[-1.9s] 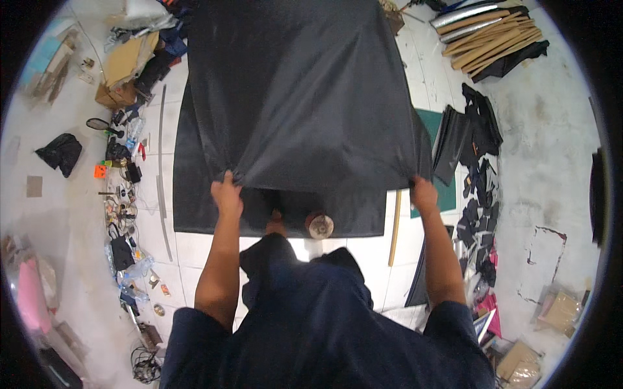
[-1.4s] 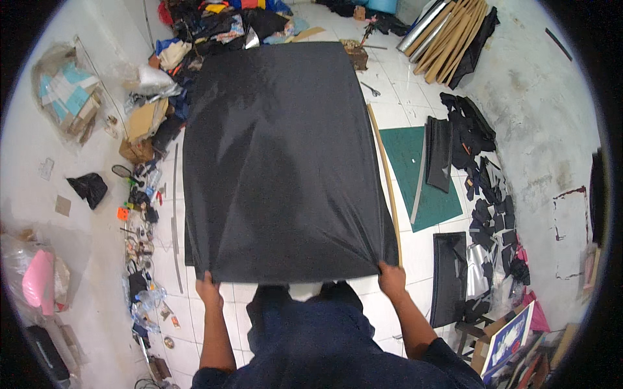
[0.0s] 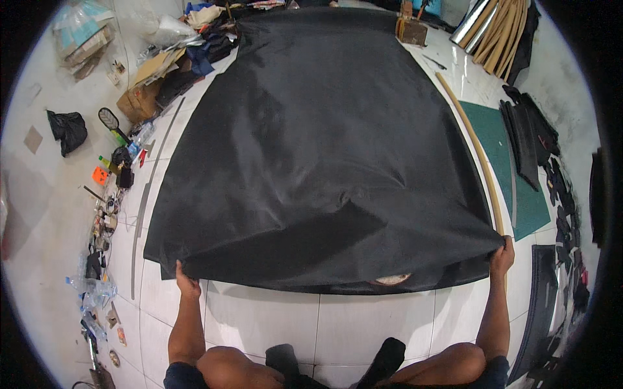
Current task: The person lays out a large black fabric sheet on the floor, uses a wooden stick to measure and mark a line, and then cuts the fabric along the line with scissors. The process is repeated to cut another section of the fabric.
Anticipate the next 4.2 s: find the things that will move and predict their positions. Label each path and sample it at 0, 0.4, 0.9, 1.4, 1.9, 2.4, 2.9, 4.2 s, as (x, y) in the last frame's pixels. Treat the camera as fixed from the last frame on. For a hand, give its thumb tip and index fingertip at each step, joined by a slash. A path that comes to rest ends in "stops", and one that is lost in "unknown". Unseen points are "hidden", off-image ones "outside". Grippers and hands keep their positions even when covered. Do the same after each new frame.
large black fabric sheet: (321, 146) (304, 171) (292, 175) (281, 180) (305, 159) (318, 145) (332, 149) (345, 167)
red cement-filled can: (391, 279) (391, 279) (391, 279) (391, 279) (391, 279) (391, 279) (376, 263) (362, 340)
left hand: (179, 260)/(187, 255) (169, 285)/(160, 278) (142, 283)/(134, 276) (146, 315)/(137, 306) (138, 256)/(144, 253) (241, 249)/(238, 254) (248, 249)/(256, 258) (234, 263)/(234, 269)
right hand: (501, 245)/(502, 237) (526, 251)/(529, 245) (509, 263)/(510, 259) (521, 268)/(526, 262) (473, 278)/(472, 259) (458, 255)/(454, 240) (384, 263)/(396, 253) (444, 246)/(446, 246)

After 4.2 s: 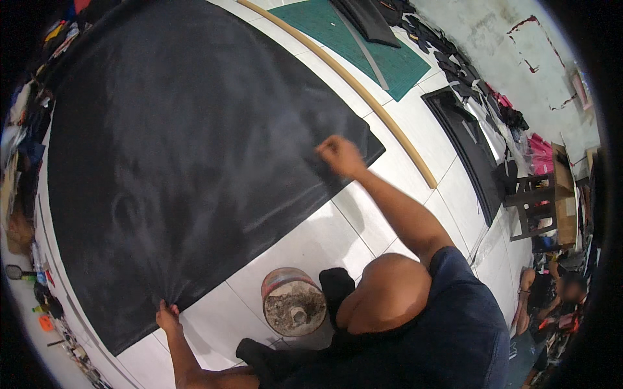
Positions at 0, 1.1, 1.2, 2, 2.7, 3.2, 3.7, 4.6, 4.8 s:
large black fabric sheet: (185, 141) (219, 140) (218, 141) (212, 141) (176, 129) (197, 191) (187, 200) (157, 120) (157, 120)
left hand: (161, 299)/(166, 304) (169, 308)/(173, 314) (169, 307)/(174, 313) (169, 312)/(175, 313) (170, 310)/(174, 314) (176, 305)/(178, 310) (177, 306)/(178, 313) (184, 301)/(170, 296) (200, 299)/(186, 288)
right hand: (318, 152)/(324, 150) (382, 143)/(386, 140) (382, 143)/(386, 140) (381, 143)/(389, 146) (380, 146)/(387, 147) (393, 134)/(397, 135) (314, 217)/(306, 211) (322, 212)/(314, 204) (311, 219)/(306, 210)

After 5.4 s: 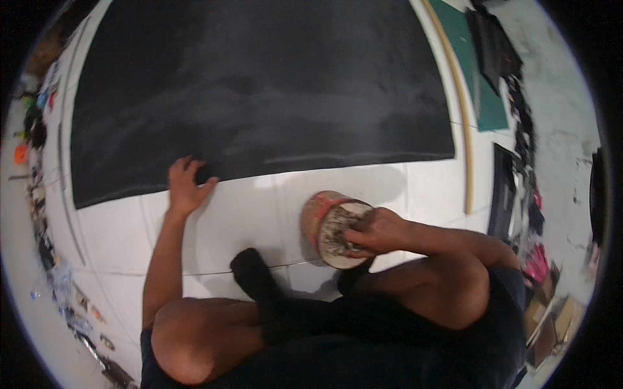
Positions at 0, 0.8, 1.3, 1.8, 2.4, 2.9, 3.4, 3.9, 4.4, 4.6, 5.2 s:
red cement-filled can: (338, 230) (332, 127) (325, 120) stops
left hand: (207, 181)/(196, 163) (212, 183)/(196, 152) (240, 216)/(223, 198) (256, 312)/(213, 271) (513, 58)/(490, 55) unknown
right hand: (347, 251)/(353, 237) (328, 130)/(346, 123) (346, 171)/(349, 136) (516, 290)/(497, 271) (551, 191)/(541, 197) (557, 147)/(554, 153) (518, 36)/(516, 39) unknown

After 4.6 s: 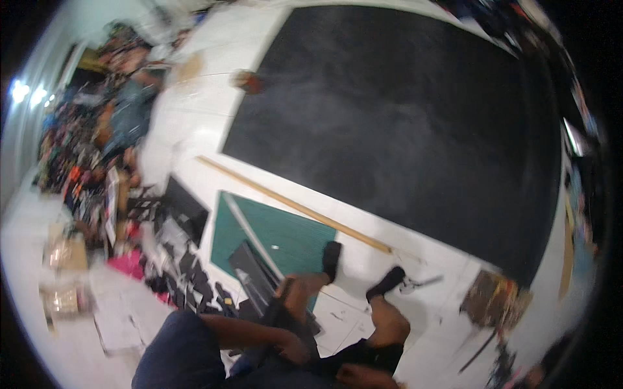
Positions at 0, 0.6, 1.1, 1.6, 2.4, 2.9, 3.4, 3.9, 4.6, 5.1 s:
large black fabric sheet: (399, 122) (399, 122) (399, 122) (421, 170) (413, 176) (415, 175) (415, 172) (395, 142) stops
long tan stick: (290, 204) (290, 204) (290, 204) (290, 204) (290, 204) (290, 204) (290, 204) (311, 213) (364, 195) (413, 148)
left hand: (312, 354)/(313, 350) (385, 223)/(391, 212) (387, 221)/(391, 213) (374, 208)/(371, 199) (329, 191)/(330, 195) (332, 193)/(332, 196) (335, 193)/(333, 197) (319, 200)/(309, 203) (383, 211)/(379, 211) (369, 180)/(355, 171)
right hand: (360, 337)/(365, 337) (459, 229)/(472, 224) (468, 234)/(478, 235) (476, 247)/(477, 249) (478, 249)/(476, 253) (476, 249)/(473, 258) (472, 248)/(476, 254) (410, 232)/(410, 228) (401, 238)/(408, 223) (443, 205)/(448, 192)

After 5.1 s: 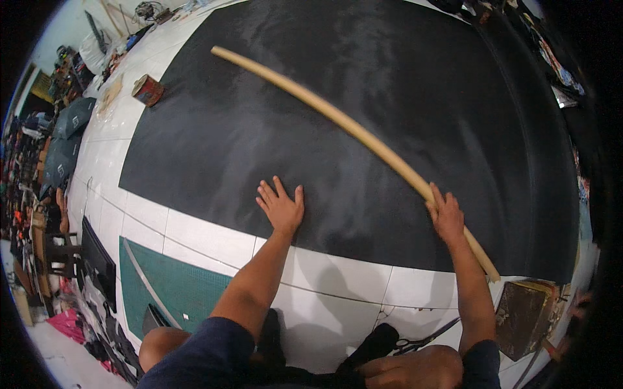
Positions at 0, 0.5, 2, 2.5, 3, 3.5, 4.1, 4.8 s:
long tan stick: (360, 134) (384, 88) (459, 148) (362, 272) (263, 274) (247, 271) stops
black scissors: (423, 340) (423, 340) (423, 340) (423, 340) (423, 340) (427, 338) (430, 334) (392, 309)
left hand: (297, 190)/(271, 179) (300, 196)/(275, 184) (305, 188)/(279, 175) (269, 222)/(257, 223) (205, 246)/(199, 249) (224, 225)/(207, 217) (376, 261)/(383, 248) (382, 263)/(385, 258)
right hand: (429, 206)/(433, 185) (398, 126)/(411, 114) (448, 218)/(463, 212) (379, 287)/(378, 267) (336, 300)/(330, 288) (398, 336)/(408, 336) (396, 352)/(405, 355) (378, 330)/(378, 337)

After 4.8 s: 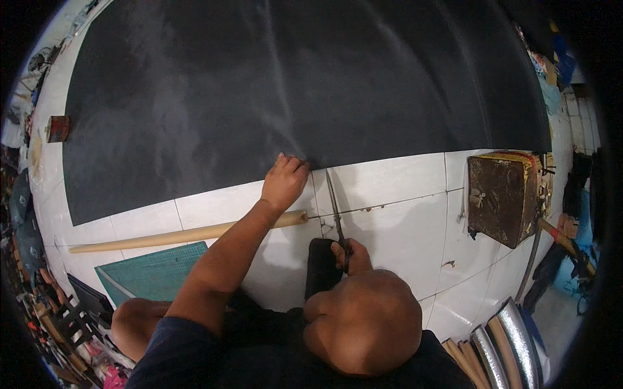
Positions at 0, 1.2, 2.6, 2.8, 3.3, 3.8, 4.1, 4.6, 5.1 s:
black scissors: (337, 219) (321, 210) (312, 162) (312, 157) (307, 127) (301, 88) (297, 79) (290, 40) (288, 17)
left hand: (306, 173)/(307, 167) (307, 174)/(307, 170) (296, 181)/(299, 169) (297, 183)/(301, 167) (295, 192)/(301, 168) (298, 195)/(301, 168) (297, 201)/(301, 172) (299, 200)/(301, 173) (300, 184)/(297, 166)
right hand: (334, 247)/(339, 254) (312, 226)/(320, 238) (303, 180)/(310, 196) (304, 174)/(313, 189) (300, 142)/(310, 161) (292, 98)/(304, 121) (289, 90)/(300, 111) (281, 47)/(291, 68) (278, 22)/(286, 41)

